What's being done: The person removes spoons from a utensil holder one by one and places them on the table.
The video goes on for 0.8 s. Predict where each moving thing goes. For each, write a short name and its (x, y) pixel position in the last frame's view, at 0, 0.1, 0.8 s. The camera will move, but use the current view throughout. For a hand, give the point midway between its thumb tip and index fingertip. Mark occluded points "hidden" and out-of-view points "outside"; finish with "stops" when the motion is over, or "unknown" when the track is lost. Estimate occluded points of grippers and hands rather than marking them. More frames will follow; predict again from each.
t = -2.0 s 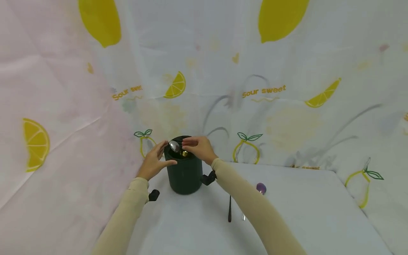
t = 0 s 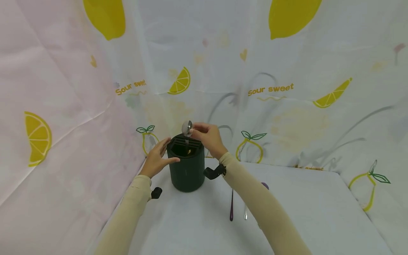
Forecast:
silver spoon with black handle: (187, 137) (188, 135) (210, 119)
right hand: (187, 128) (188, 126) (216, 104)

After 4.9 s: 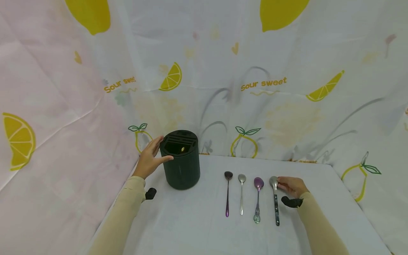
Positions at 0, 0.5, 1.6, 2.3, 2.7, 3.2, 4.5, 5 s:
right hand: (274, 180) (276, 183) (263, 160) (214, 146) (193, 147) (181, 148) stops

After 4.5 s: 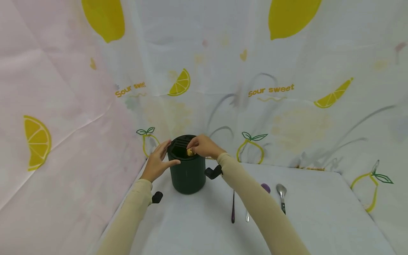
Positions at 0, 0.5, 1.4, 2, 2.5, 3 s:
gold spoon: (189, 153) (190, 152) (193, 146) (199, 141) (210, 131) (236, 139)
right hand: (186, 150) (188, 149) (194, 136) (204, 123) (224, 112) (246, 114)

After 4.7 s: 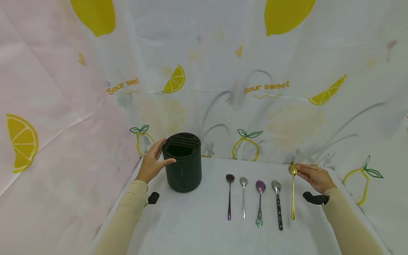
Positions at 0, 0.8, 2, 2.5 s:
gold spoon: (293, 191) (295, 208) (295, 212) (296, 212)
right hand: (296, 167) (295, 184) (292, 191) (298, 193)

